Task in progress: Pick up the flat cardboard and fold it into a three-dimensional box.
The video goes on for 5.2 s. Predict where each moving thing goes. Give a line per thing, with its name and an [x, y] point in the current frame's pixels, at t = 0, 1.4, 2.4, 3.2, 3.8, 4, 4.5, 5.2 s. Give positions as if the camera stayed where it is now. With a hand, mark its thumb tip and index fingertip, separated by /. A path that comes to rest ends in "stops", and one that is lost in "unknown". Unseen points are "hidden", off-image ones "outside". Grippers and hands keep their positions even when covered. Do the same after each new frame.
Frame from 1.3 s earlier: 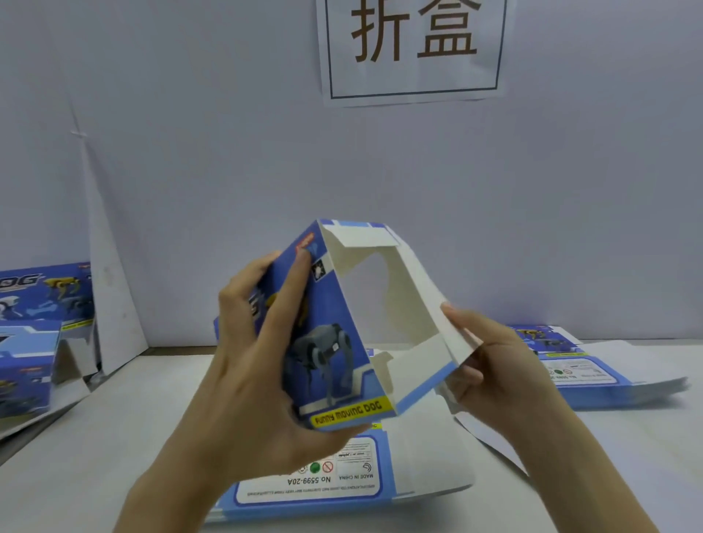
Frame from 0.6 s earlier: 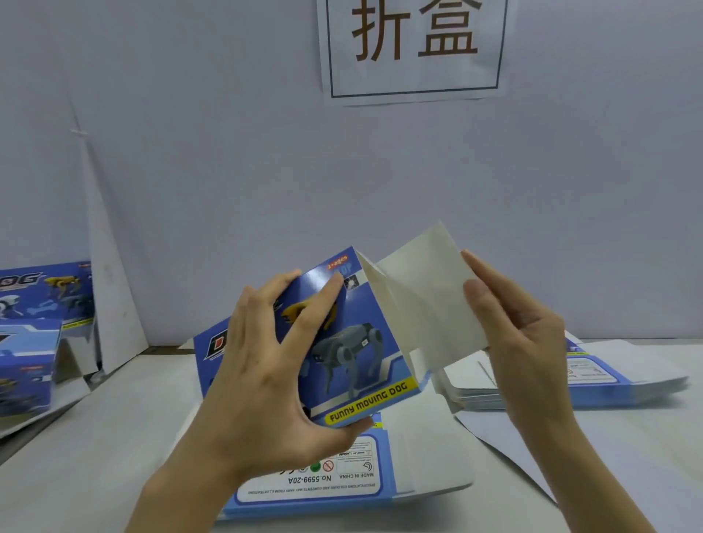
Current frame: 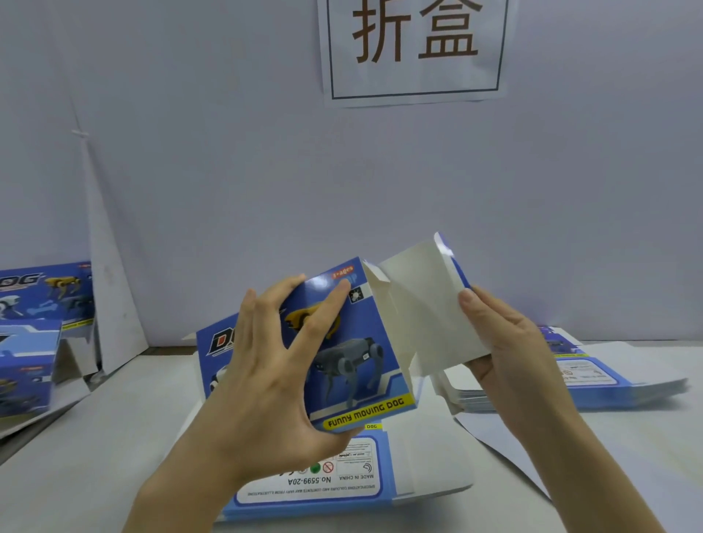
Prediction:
blue robot dog toy box: [324, 349] [319, 355] [320, 338] [363, 277] [368, 370] [353, 379] [326, 386] [328, 392]
left hand: [365, 430]/[343, 284] [388, 430]/[354, 290] [380, 419]/[337, 266] [302, 319]/[197, 276] [343, 352]/[335, 308] [304, 317]/[306, 321] [261, 306]/[292, 321] [248, 338]/[261, 336]
right hand: [464, 294]/[438, 290] [400, 315]/[387, 265] [419, 366]/[402, 262] [414, 339]/[437, 269] [427, 309]/[406, 303] [406, 318]/[382, 317] [394, 350]/[383, 317] [408, 347]/[387, 334]

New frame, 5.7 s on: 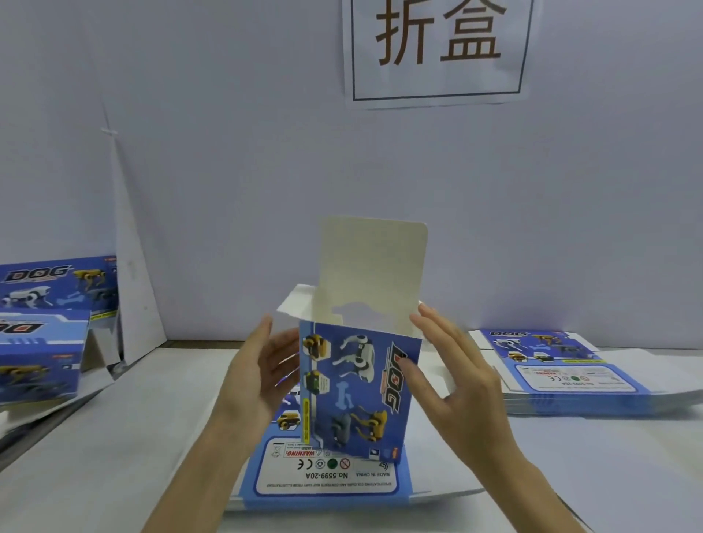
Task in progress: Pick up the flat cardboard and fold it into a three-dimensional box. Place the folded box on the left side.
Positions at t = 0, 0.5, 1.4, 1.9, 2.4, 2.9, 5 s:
blue robot dog toy box: [357, 368] [352, 370] [362, 362] [362, 364] [363, 368] [391, 356] outside
left hand: [280, 322]/[311, 334] [411, 404]/[310, 325] [399, 410]/[305, 331] [400, 409]/[307, 332] [403, 413]/[304, 334] [386, 397]/[332, 338] unknown
right hand: [401, 361]/[414, 311] [380, 350]/[389, 334] [421, 281]/[420, 283] [405, 242]/[390, 237] [386, 243]/[372, 231] [405, 406]/[413, 360] [336, 434]/[342, 401]

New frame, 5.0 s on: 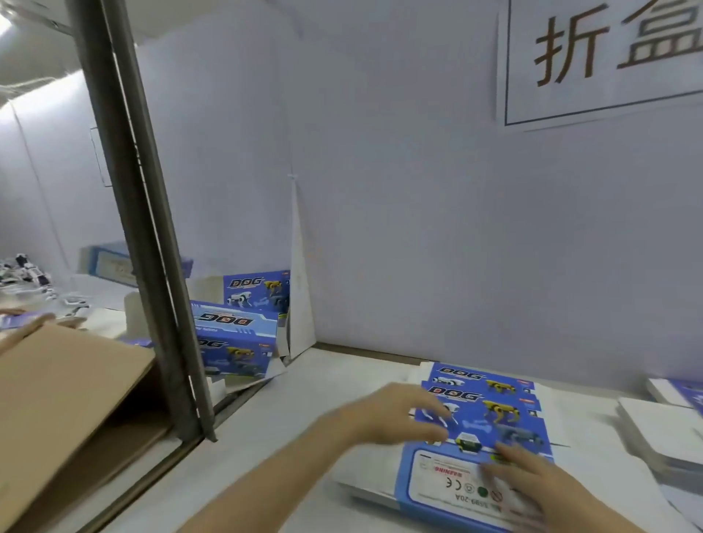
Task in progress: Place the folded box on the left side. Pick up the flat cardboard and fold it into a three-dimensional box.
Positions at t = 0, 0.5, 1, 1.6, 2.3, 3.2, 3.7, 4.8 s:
blue robot dog toy box: [475, 445] [499, 462] [505, 471] [517, 469] [583, 366] [631, 375] [647, 393] [667, 403]
right hand: [485, 461]/[488, 429] [508, 523]/[494, 453] [522, 511]/[527, 505] outside [608, 361]/[614, 351] [598, 413]/[576, 406] [627, 396]/[602, 382] [662, 372]/[623, 369]

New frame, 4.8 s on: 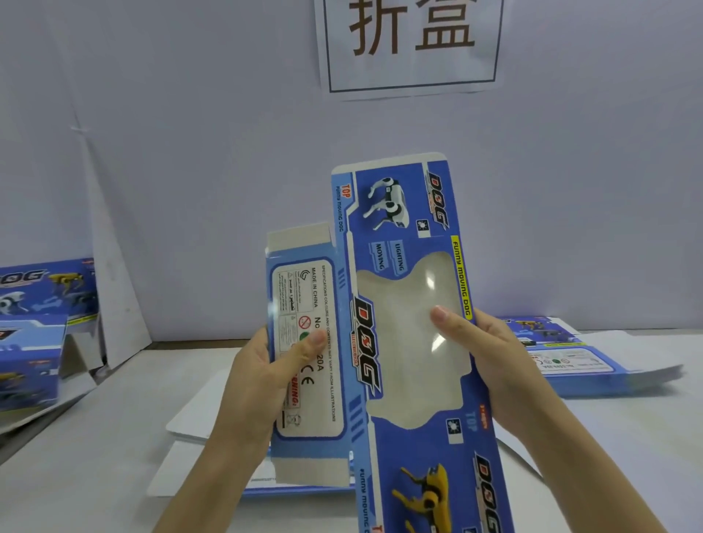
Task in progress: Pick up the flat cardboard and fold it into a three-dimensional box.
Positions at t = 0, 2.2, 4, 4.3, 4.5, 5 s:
blue robot dog toy box: [384, 343] [396, 311] [390, 333] [367, 339] [341, 346] [349, 342]
left hand: [319, 339]/[309, 314] [372, 396]/[329, 279] unknown
right hand: [434, 313]/[414, 316] [478, 275]/[436, 272] [452, 338]/[444, 367] [434, 341]/[444, 379] [406, 341]/[428, 392] [419, 324]/[432, 363]

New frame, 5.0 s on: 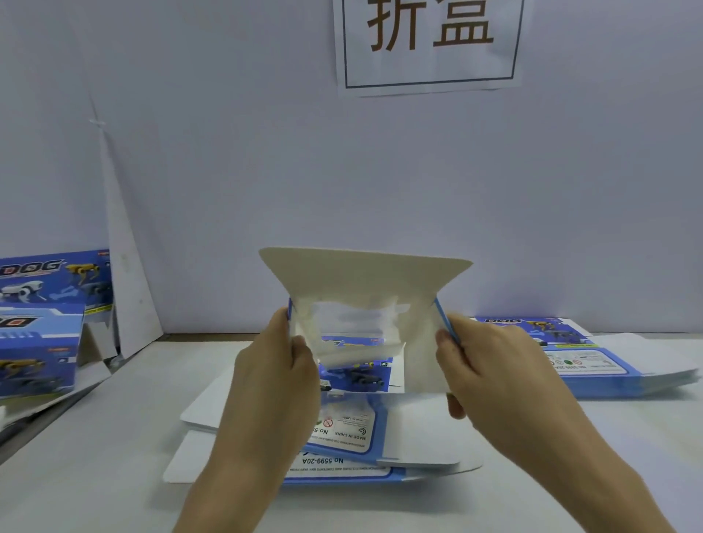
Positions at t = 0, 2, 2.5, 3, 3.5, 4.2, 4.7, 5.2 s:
blue robot dog toy box: [368, 335] [392, 331] [352, 333] [345, 334] [343, 336] [338, 341] [336, 339] [349, 340]
left hand: [292, 330]/[313, 348] [405, 400]/[356, 266] [394, 409]/[351, 258] [387, 404]/[347, 263] [403, 390]/[354, 265] [407, 399]/[357, 271] [406, 400]/[356, 269] [413, 405]/[355, 268]
right hand: [438, 319]/[452, 358] [439, 331]/[413, 329] [500, 280]/[498, 242] [480, 288]/[460, 271] [460, 287]/[445, 249] [433, 318]/[404, 255] [405, 346]/[398, 260] [385, 363]/[397, 269]

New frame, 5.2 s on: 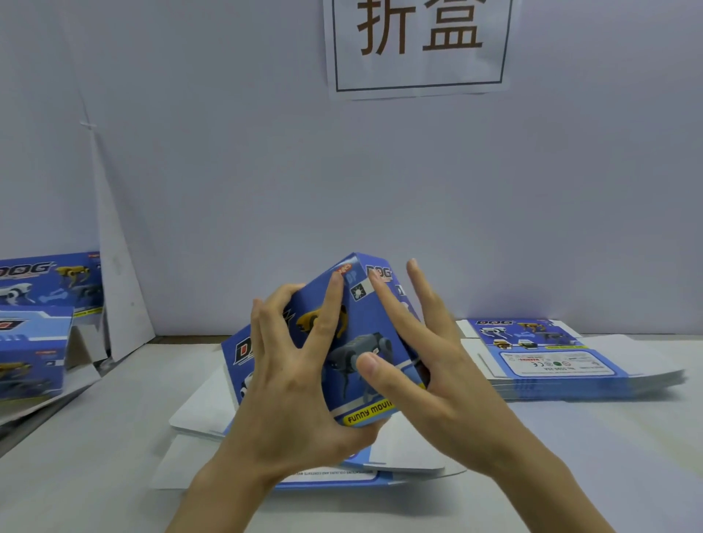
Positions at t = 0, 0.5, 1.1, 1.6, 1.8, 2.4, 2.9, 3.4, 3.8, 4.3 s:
blue robot dog toy box: [330, 343] [315, 352] [322, 324] [389, 382] [386, 389] [364, 364] [343, 349] [321, 350] [326, 352] [350, 353]
left hand: [394, 408]/[338, 271] [367, 414]/[353, 286] [313, 327]/[249, 288] [379, 417]/[340, 333] [376, 425]/[336, 335] [360, 400]/[307, 280] [323, 373]/[298, 278] [295, 352]/[260, 277] [256, 323]/[280, 314] [332, 373]/[288, 307]
right hand: [363, 366]/[376, 272] [365, 362]/[402, 269] [371, 381]/[384, 322] [445, 306]/[413, 302] [448, 320]/[419, 315] [464, 313]/[444, 273] [423, 345]/[399, 309] [395, 343]/[373, 305] [388, 344]/[369, 298] [397, 340]/[393, 304]

